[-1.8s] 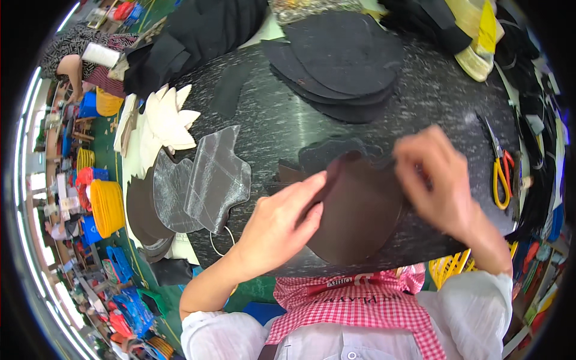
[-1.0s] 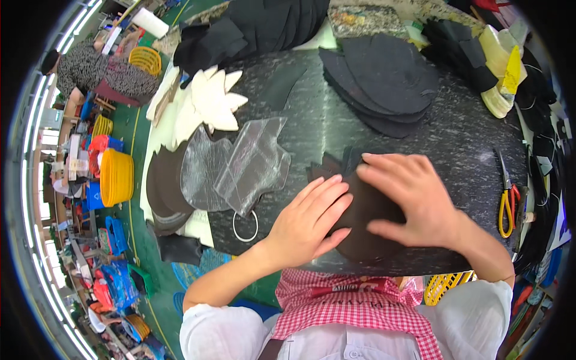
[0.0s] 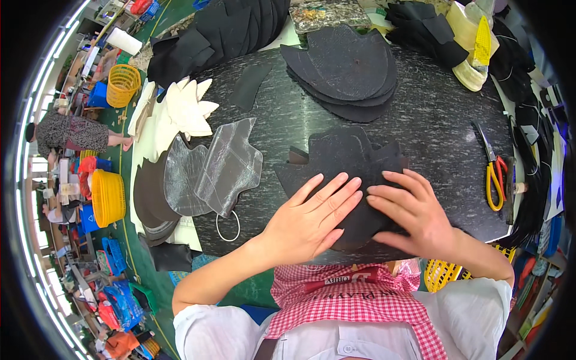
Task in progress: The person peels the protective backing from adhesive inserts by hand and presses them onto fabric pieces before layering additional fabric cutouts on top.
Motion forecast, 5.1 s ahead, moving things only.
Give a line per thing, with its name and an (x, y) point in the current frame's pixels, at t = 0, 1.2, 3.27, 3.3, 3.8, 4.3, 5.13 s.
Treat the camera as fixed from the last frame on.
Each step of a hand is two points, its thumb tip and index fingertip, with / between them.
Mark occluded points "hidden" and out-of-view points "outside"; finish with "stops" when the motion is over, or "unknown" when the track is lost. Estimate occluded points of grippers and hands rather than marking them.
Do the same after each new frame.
white adhesive insert: hidden (183, 100) (351, 209) stops
brown fabric cutout: (229, 166) (229, 166) (229, 166) (229, 166) (229, 166) (283, 157) (411, 183)
left hand: (335, 229)/(357, 189) (198, 120)/(199, 106) (327, 219)/(327, 187) (325, 221)/(328, 185) (322, 237)/(329, 197) (222, 144)/(242, 132) (368, 206)/(383, 191)
right hand: (383, 233)/(373, 207) (360, 194)/(352, 195) (378, 201)/(394, 203) (379, 201)/(394, 203) (399, 233)/(382, 218) (364, 253)/(355, 234) (383, 211)/(387, 207)

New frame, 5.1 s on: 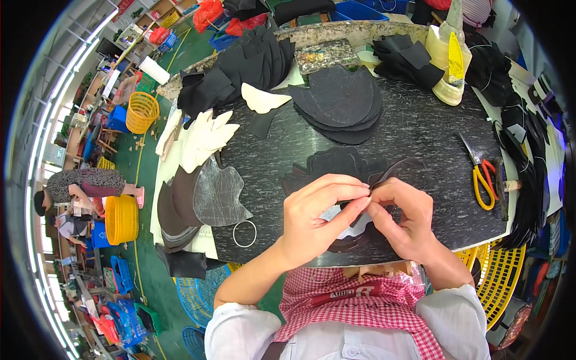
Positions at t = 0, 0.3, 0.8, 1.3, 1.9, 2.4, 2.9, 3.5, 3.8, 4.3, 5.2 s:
brown fabric cutout: (385, 178) (386, 178) (396, 178) (391, 184) (386, 181) (348, 187) (300, 202) (350, 242) (345, 203) (351, 198) (338, 199)
left hand: (356, 204)/(365, 189) (363, 198)/(371, 188) (363, 196)/(357, 145) (350, 199)/(334, 141) (361, 158)/(360, 151) (322, 186)/(335, 176) (289, 208)/(310, 202) (317, 266)/(326, 236) (322, 199)/(326, 179) (324, 189)/(327, 170) (307, 190)/(309, 154)
right hand: (369, 208)/(372, 203) (375, 204)/(375, 202) (364, 205)/(374, 202) (360, 204)/(362, 206) (361, 199)/(374, 191) (364, 165)/(367, 164) (395, 305)/(380, 276) (379, 241)/(359, 224) (380, 180)/(377, 158) (380, 176)/(376, 159) (352, 243)/(328, 212)

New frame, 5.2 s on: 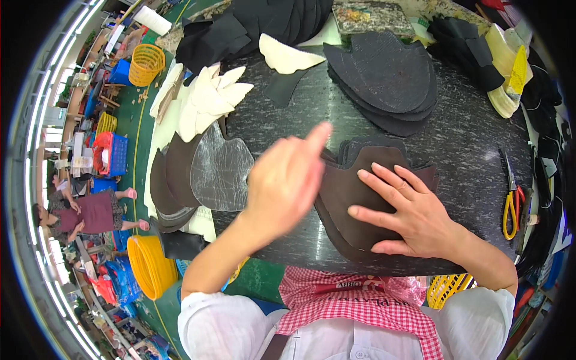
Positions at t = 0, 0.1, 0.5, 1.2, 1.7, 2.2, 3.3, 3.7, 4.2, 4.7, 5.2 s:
white adhesive insert: (286, 57) (286, 57) (286, 57) (286, 57) (280, 51) (395, 161) (379, 266) (370, 228) (358, 234) stops
black fabric cutout: (382, 72) (382, 72) (382, 72) (377, 68) (373, 195) (356, 196) stops
brown fabric cutout: (220, 171) (220, 171) (220, 171) (220, 171) (220, 171) (220, 171) (220, 171) (220, 171) (220, 171) (220, 171) (242, 151)
left hand: (332, 180)/(344, 139) (355, 212)/(368, 159) (364, 244)/(385, 180) (402, 144)/(402, 127) (314, 74)/(317, 55) (363, 198)/(373, 166) (357, 264)/(356, 229) (347, 216)/(351, 193) (227, 180)/(220, 174) (207, 175)/(200, 171) (212, 180)/(198, 158)
right hand: (373, 251)/(354, 212) (373, 257)/(352, 221) (409, 121)/(406, 101) (399, 107)/(392, 95) (378, 245)/(376, 230) (400, 177)/(394, 180) (399, 260)/(404, 252) (400, 210)/(412, 211) (374, 267)/(365, 227) (379, 262)/(369, 226) (231, 193)/(231, 182)

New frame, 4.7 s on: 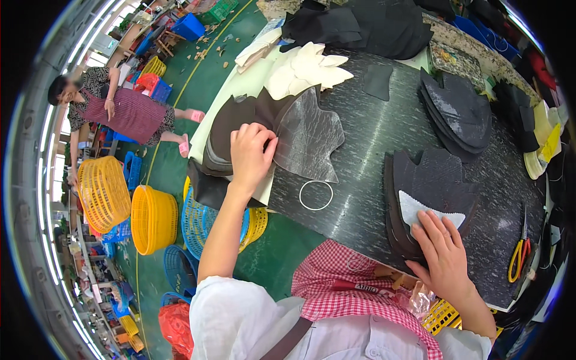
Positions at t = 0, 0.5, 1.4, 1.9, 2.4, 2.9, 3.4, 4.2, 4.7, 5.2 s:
brown fabric cutout: (308, 137) (326, 127) (397, 151) (432, 168) (444, 148) (449, 153) (411, 155) (456, 157) (414, 169) (428, 187)
clear plastic backing film: hidden hidden hidden hidden hidden hidden (420, 153) (430, 173) (484, 169) hidden
left hand: (275, 138)/(270, 131) (281, 144)/(276, 118) (361, 123)/(363, 107) (415, 172)/(423, 159) (409, 160)/(424, 151) (412, 166)/(421, 153) (397, 141)/(402, 128) (430, 135)/(436, 122) (399, 107)/(407, 117) (435, 168)/(445, 167)
right hand: (410, 267)/(416, 230) (300, 161)/(304, 151) (426, 168)/(423, 170) (418, 181)/(421, 180) (419, 176)/(420, 170) (425, 169)/(425, 169) (426, 171)/(424, 170) (423, 174)/(431, 179) (499, 166)/(489, 169) (439, 239)/(452, 215)

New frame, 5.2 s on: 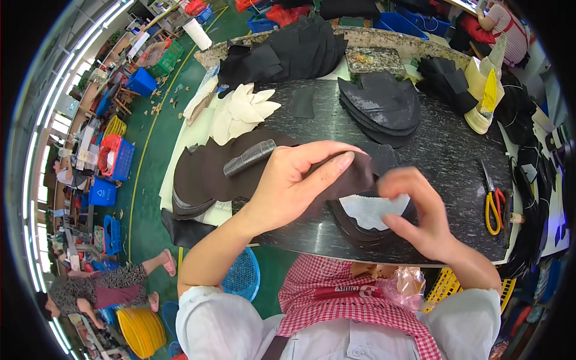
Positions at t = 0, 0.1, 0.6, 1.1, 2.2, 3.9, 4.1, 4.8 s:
brown fabric cutout: (340, 178) (331, 181) (322, 175) (349, 164) (380, 195) (374, 198) (374, 198) hidden
black fabric cutout: (382, 102) (382, 102) (382, 102) (382, 102) (382, 102) (382, 102) (391, 95) (360, 161)
left hand: (341, 161)/(356, 157) (332, 158)/(352, 152) (303, 145)/(336, 143) (340, 194)/(354, 172) (347, 193)/(357, 171) (388, 176)/(396, 139) (392, 145)/(394, 120) (299, 139)/(306, 121)
right hand: (383, 219)/(385, 195) (365, 202)/(371, 169) (368, 172)/(374, 149) (384, 186)/(345, 207) (404, 188)/(404, 168) (394, 124)/(389, 116) (427, 81)/(423, 78) (342, 171)/(336, 170)

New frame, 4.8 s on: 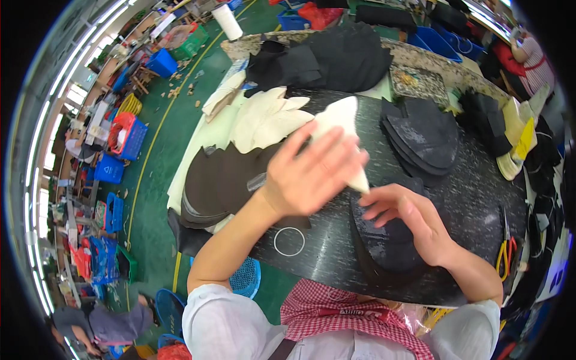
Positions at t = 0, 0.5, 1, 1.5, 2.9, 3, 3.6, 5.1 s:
white adhesive insert: (342, 135) (402, 226) (375, 282) (395, 249) (442, 258) stops
brown fabric cutout: (256, 184) (256, 184) (256, 184) (256, 184) (452, 187) (480, 221) (491, 222) (495, 218)
left hand: (337, 163)/(350, 146) (382, 268)/(375, 254) (350, 322)/(375, 278) (377, 241)/(385, 219) (397, 199)/(420, 174) (417, 245)/(451, 220) (440, 242)/(463, 223) (448, 229)/(455, 176)
right hand: (381, 211)/(373, 207) (387, 259)/(391, 265) (400, 307)/(410, 305) (417, 243)/(428, 244) (429, 247)/(442, 234) (429, 249)/(440, 239) (451, 241)/(458, 236) (450, 235)/(451, 237)

